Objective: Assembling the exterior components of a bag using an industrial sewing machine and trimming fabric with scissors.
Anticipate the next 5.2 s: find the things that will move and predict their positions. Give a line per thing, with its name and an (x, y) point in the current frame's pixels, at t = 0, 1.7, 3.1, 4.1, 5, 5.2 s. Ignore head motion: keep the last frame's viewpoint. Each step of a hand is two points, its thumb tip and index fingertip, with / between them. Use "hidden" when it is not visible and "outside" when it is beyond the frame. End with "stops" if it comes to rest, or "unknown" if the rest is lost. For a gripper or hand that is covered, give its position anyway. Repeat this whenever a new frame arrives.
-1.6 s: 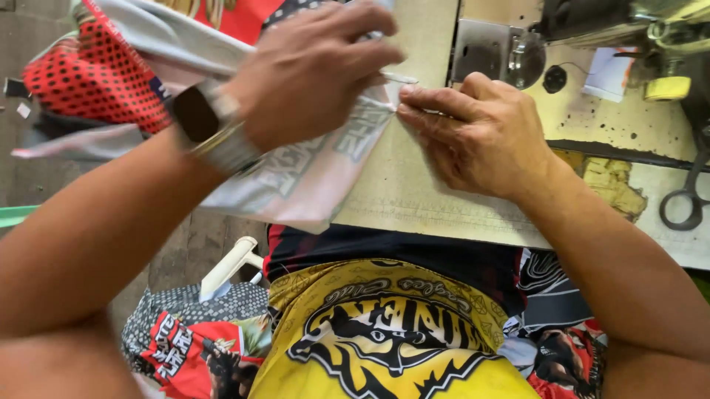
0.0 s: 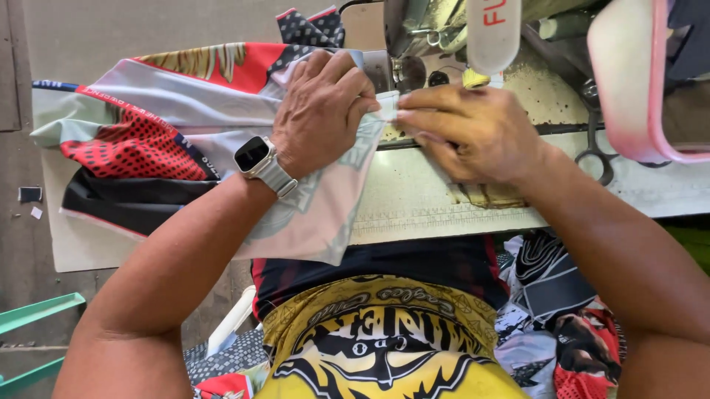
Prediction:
red, white and black printed fabric piece: (216, 144) (229, 121) (257, 122) (255, 109) (230, 116) (229, 115)
left hand: (372, 94)/(360, 101) (357, 115)/(377, 115) (365, 119)/(381, 104) (363, 111)/(386, 112) (361, 119)/(388, 113) (360, 115)/(382, 114)
right hand: (415, 128)/(400, 118) (443, 109)/(420, 94) (430, 92)/(389, 85) (416, 121)/(427, 117) (412, 139)/(394, 114) (412, 144)/(389, 121)

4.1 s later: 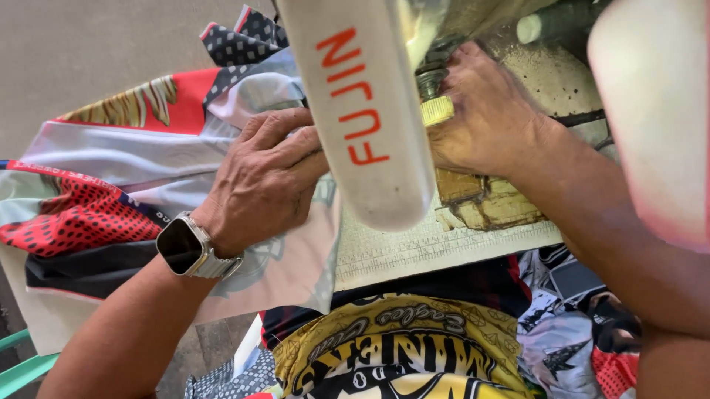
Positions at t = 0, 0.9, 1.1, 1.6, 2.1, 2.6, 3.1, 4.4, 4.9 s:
red, white and black printed fabric piece: (177, 177) (155, 188) (156, 184) (161, 172) (162, 161) (172, 162) (164, 153) (248, 200) (209, 183)
left hand: (316, 148)/(344, 144) (316, 157)/(346, 145) (312, 156)/(338, 149) (315, 135)/(342, 129) (318, 128)/(346, 122) (320, 125)/(350, 119) (317, 120)/(343, 115) (339, 106)/(345, 91) (357, 83)/(343, 91)
right hand: (390, 137)/(402, 132) (381, 172)/(352, 149) (384, 174)/(350, 153) (402, 159)/(367, 119) (430, 67)/(410, 65) (451, 91)/(378, 99) (449, 59)/(464, 66) (408, 55)/(423, 75) (415, 68)/(433, 62)

